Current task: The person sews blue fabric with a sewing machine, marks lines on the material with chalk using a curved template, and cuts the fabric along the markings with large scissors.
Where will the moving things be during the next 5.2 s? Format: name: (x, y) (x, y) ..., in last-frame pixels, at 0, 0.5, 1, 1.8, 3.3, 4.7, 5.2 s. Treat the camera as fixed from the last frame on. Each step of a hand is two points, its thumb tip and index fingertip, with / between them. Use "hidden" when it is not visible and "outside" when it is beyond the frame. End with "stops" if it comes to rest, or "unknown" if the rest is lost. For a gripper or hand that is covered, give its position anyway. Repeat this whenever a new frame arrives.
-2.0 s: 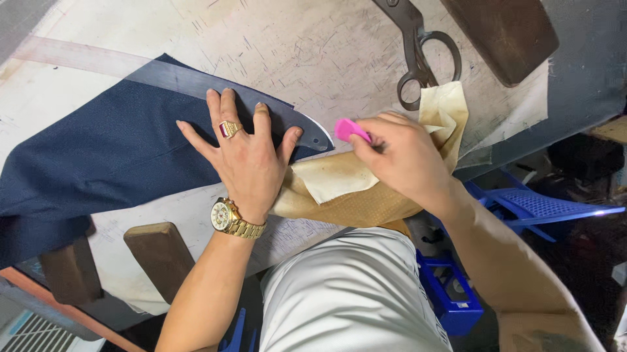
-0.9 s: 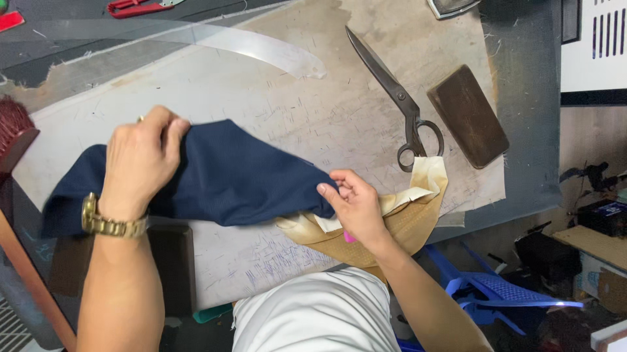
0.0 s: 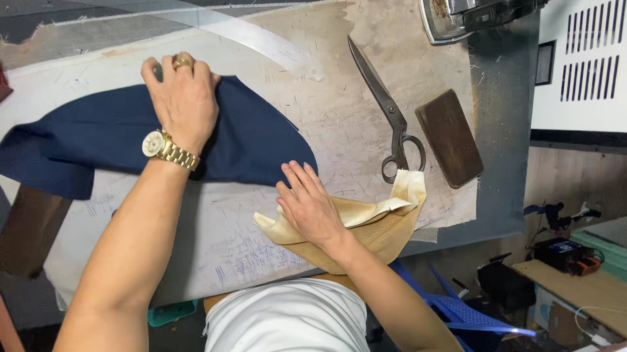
navy blue fabric sleeve: (147, 127) (205, 140) stops
large metal scissors: (392, 112) (389, 114) (385, 140) (329, 206) (330, 200) (337, 191) (336, 187)
left hand: (219, 71)/(202, 77) (321, 184)/(313, 168) (316, 174)/(309, 165) (306, 180)/(306, 170) stops
right hand: (276, 196)/(278, 181) (388, 176)/(394, 160) (393, 166)/(397, 193) (335, 248)/(328, 238) (342, 241)/(341, 240) (349, 230)/(353, 231) (347, 225)/(354, 227)

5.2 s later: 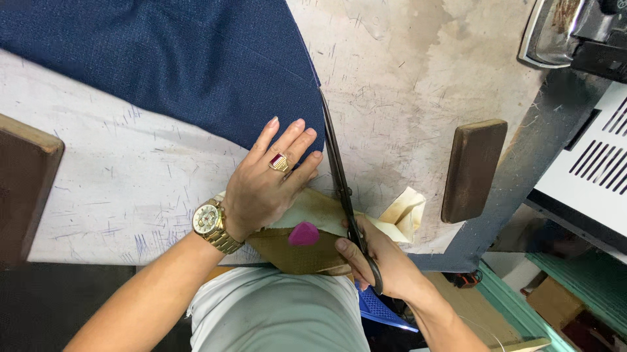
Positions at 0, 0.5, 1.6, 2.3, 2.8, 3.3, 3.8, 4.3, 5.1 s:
large metal scissors: (344, 193) (349, 190) (345, 173) (342, 161) (340, 150) (341, 148) (336, 133) (334, 131) (332, 118)
right hand: (338, 240)/(340, 240) (350, 240)/(352, 249) (344, 225)/(353, 231) (340, 212)/(347, 217) (337, 207)/(345, 206) (338, 205)/(350, 205) (334, 191)/(340, 184) (334, 192)/(342, 188) (331, 182)/(339, 175)

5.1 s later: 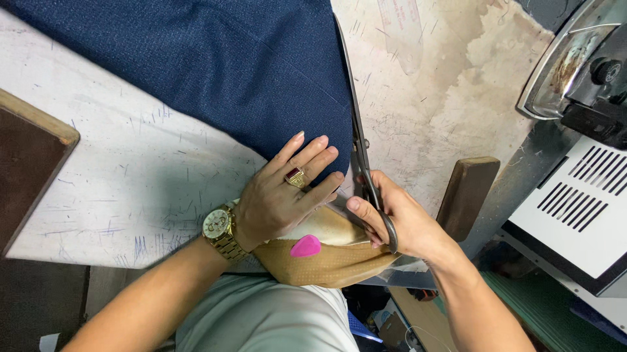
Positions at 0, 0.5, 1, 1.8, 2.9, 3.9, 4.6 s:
navy blue fabric sleeve: (219, 55) (219, 55) (219, 55) (219, 55) outside outside (133, 96)
pink tailor's chalk: (306, 246) (306, 246) (306, 246) (306, 246) (306, 246) (300, 252) (250, 241)
large metal scissors: (361, 144) (360, 138) (458, 142) (442, 145) (445, 151) stops
left hand: (338, 190)/(339, 177) (331, 187)/(339, 176) (305, 107)/(308, 38) (319, 230)/(322, 214) outside (245, 83)/(231, 69) (127, 183)/(109, 200)
right hand: (350, 202)/(354, 195) (346, 196)/(353, 192) (419, 183)/(424, 178) (409, 201)/(430, 183) (334, 144)/(372, 104) (292, 253)/(317, 233) (262, 241)/(261, 247)

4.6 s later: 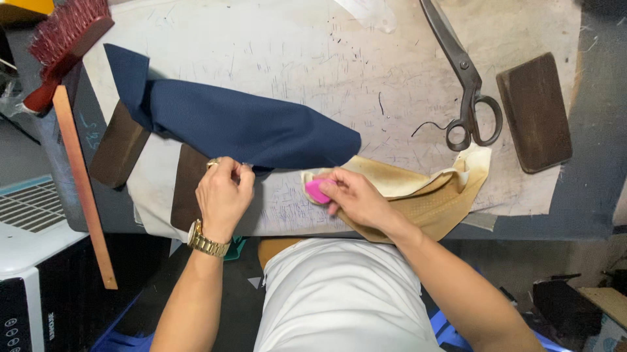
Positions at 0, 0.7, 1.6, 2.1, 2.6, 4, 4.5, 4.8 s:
navy blue fabric sleeve: (235, 122) (219, 119) (241, 70) (243, 56) (252, 43) (229, 38) stops
pink tailor's chalk: (317, 190) (253, 203) (182, 71) (232, 12) outside (306, 68) (289, 74) (203, 11)
left hand: (243, 168)/(238, 179) (261, 208)/(258, 208) (190, 65)/(193, 71) (238, 14)/(228, 34) outside/(225, 1) (311, 60)/(314, 68) (301, 69)/(300, 73) (223, 25)/(239, 14)
right hand: (323, 186)/(328, 194) (278, 191)/(273, 196) (309, 67)/(310, 67) outside (324, 50)/(324, 69) (304, 81)/(305, 80) (292, 84)/(296, 92) (350, 93)/(364, 90)

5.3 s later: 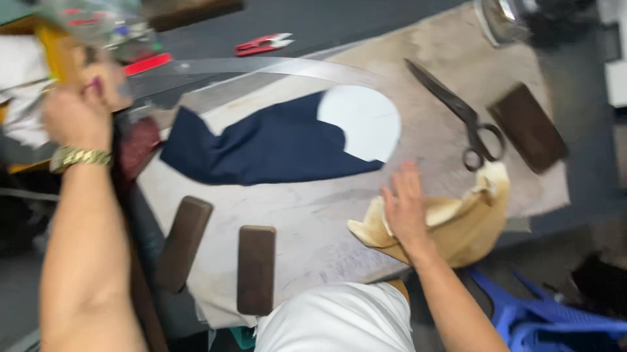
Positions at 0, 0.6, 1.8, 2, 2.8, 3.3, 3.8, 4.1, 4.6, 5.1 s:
navy blue fabric sleeve: (279, 142) (279, 142) (295, 135) (290, 145) (277, 154) (272, 170) stops
pink tailor's chalk: (95, 87) (125, 102) hidden hidden hidden hidden hidden hidden hidden hidden
large metal scissors: (461, 109) (461, 109) (454, 92) (465, 106) (386, 254) (418, 242) (415, 247) (391, 252) (373, 260) (358, 252)
stained tan pressing cloth: (443, 225) (488, 215) (464, 205) stops
left hand: (95, 82)/(83, 97) (325, 164)/(327, 158) (357, 166)/(362, 164) (347, 183)/(355, 179) (354, 214)/(357, 209) (338, 222)/(343, 226) (356, 186)/(363, 180) (348, 220)/(354, 203) stops
right hand: (385, 187)/(390, 180) (441, 190)/(445, 187) (462, 142)/(463, 117) (471, 144)/(460, 132) (372, 286)/(367, 279) (392, 277)/(400, 262) (394, 283)/(399, 268) (381, 291)/(383, 277) (365, 298)/(360, 296) (344, 286)/(341, 285)

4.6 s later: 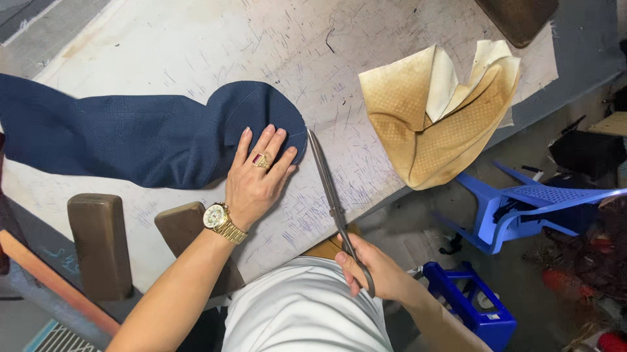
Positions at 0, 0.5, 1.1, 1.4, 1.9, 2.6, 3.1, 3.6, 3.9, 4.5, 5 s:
navy blue fabric sleeve: (157, 139) (157, 139) (157, 139) (157, 139) (157, 139) (157, 139) (157, 139) (146, 134) (137, 141) (55, 149) (138, 162)
large metal scissors: (336, 210) (312, 202) (318, 194) (325, 195) (324, 189) (327, 180) (327, 172) (362, 165) (373, 170) (385, 169) (381, 175)
left hand: (294, 162)/(295, 151) (293, 165)/(294, 151) (292, 163)/(293, 150) (292, 164)/(294, 151) (292, 164)/(296, 148) (292, 164)/(296, 148) (292, 164)/(296, 148) (193, 121)/(169, 88) (104, 127)/(91, 140) (153, 140)/(147, 131) (284, 194)/(268, 173)
right hand: (335, 254)/(333, 248) (309, 248)/(310, 243) (322, 241)/(328, 248) (331, 242)/(332, 244) (330, 236)/(337, 251) (334, 229)/(345, 240) (337, 220)/(356, 237) (363, 210)/(366, 211) (373, 211)/(374, 209) (390, 210)/(386, 203) (394, 216)/(386, 203)

